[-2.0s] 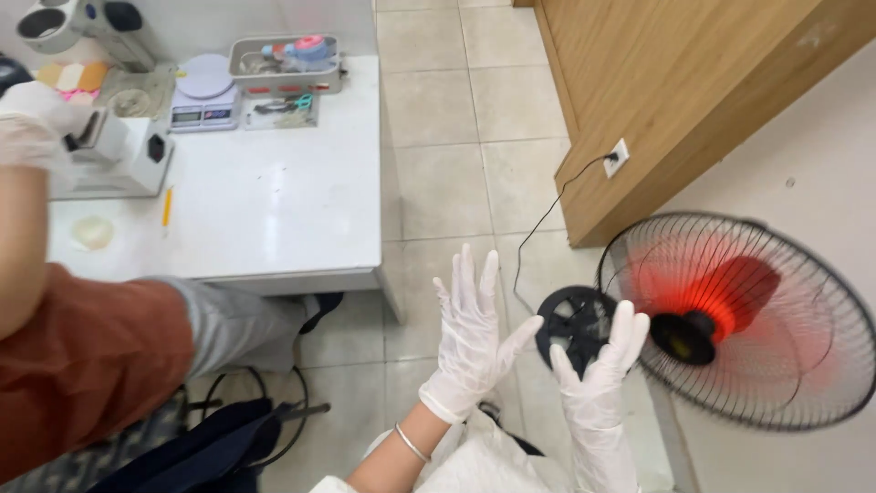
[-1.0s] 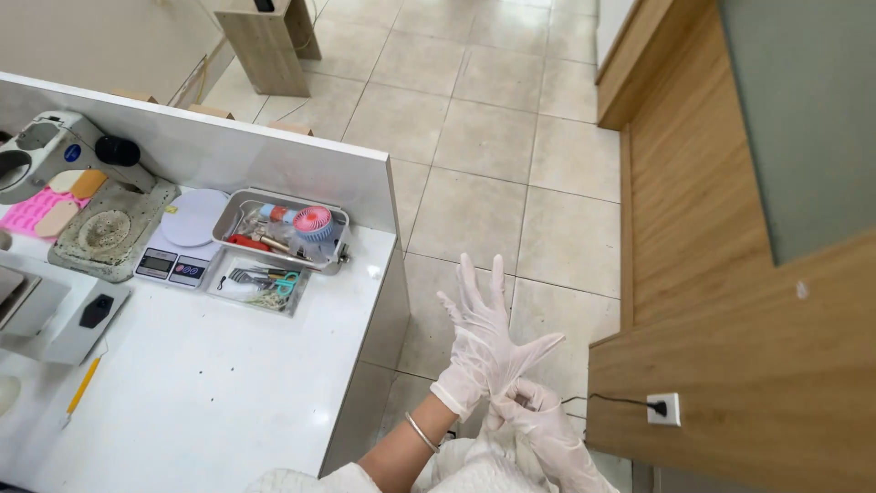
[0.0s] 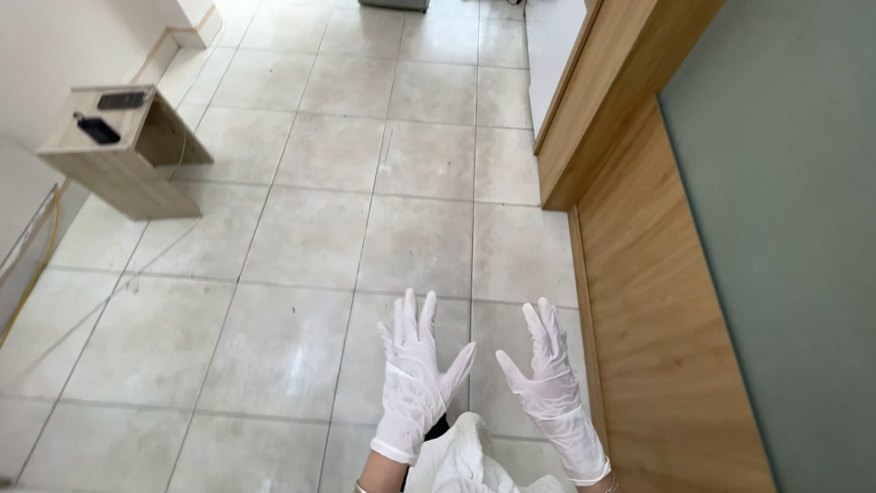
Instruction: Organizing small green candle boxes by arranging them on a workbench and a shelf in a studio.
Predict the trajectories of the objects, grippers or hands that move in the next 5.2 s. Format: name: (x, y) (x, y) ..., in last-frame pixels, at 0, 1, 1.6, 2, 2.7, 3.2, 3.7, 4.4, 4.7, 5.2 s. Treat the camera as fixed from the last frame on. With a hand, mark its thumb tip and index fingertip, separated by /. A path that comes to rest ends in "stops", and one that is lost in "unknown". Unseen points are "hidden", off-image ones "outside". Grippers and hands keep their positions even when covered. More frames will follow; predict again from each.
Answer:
left hand: (472, 350)/(424, 295) (475, 21)/outside outside outside outside outside outside outside outside outside
right hand: (502, 356)/(529, 306) (504, 44)/(524, 15) outside outside outside outside outside outside outside outside

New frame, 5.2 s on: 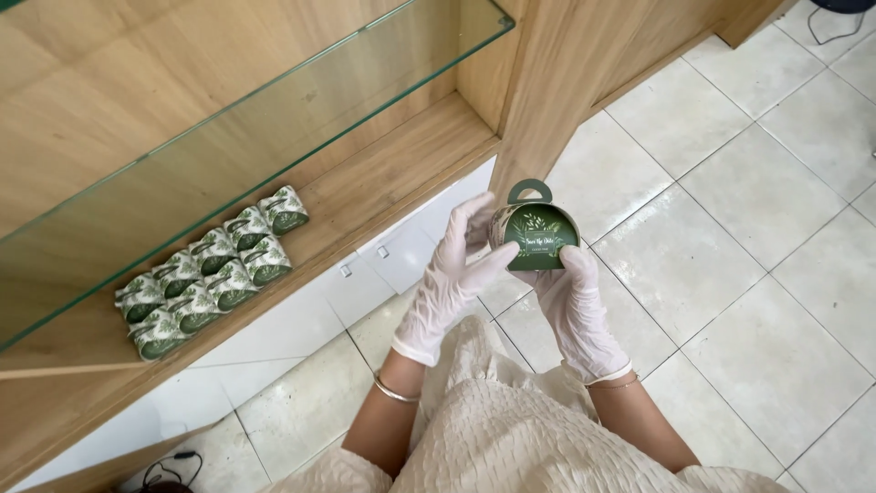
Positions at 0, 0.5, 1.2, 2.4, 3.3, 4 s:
small green leaf-patterned candle box: (537, 234) (538, 234) (562, 243) (558, 228) (536, 231) (567, 251)
left hand: (514, 252)/(489, 196) (518, 243)/(503, 201) (543, 249)/(531, 209) (565, 290)/(551, 233) (528, 246)/(510, 213) (541, 256)/(542, 240)
right hand: (569, 243)/(538, 219) (575, 246)/(568, 205) (583, 254)/(587, 219) (620, 266)/(606, 226) (515, 317)/(570, 290) (584, 275)/(626, 234)

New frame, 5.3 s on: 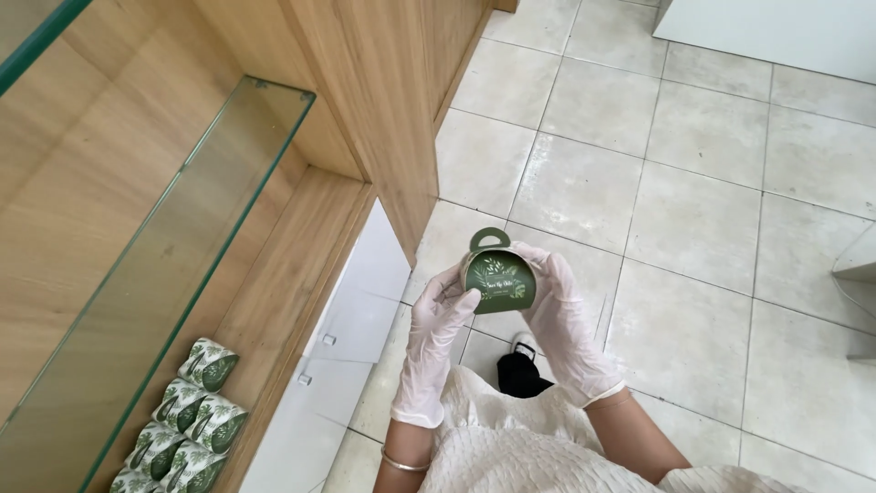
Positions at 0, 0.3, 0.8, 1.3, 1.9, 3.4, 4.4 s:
small green leaf-patterned candle box: (497, 278) (582, 223) (656, 159) (644, 10) outside outside outside
left hand: (476, 291)/(472, 262) (536, 209)/(560, 204) (642, 124)/(677, 128) outside outside outside outside
right hand: (559, 255)/(518, 247) (630, 181)/(583, 175) (680, 139)/(667, 119) outside outside outside outside

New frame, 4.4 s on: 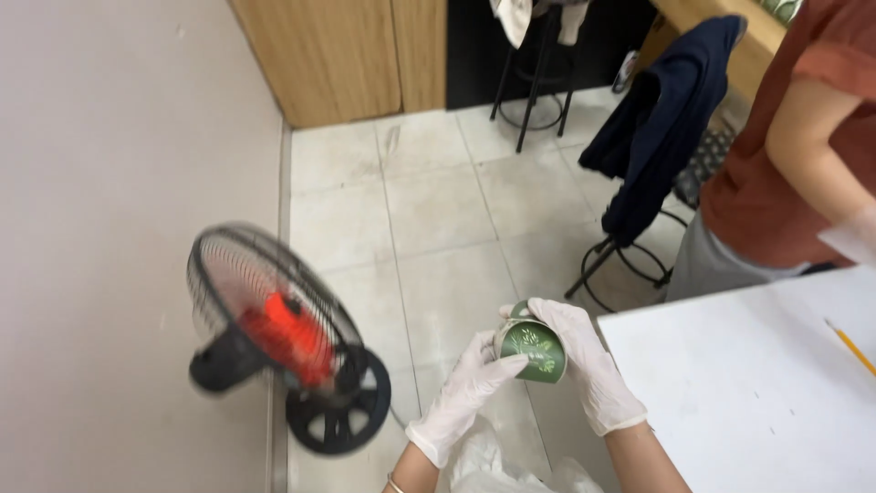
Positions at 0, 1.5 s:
small green leaf-patterned candle box: (531, 348) outside
left hand: (519, 353)/(512, 332) outside/(575, 4)
right hand: (534, 297)/(515, 306) outside

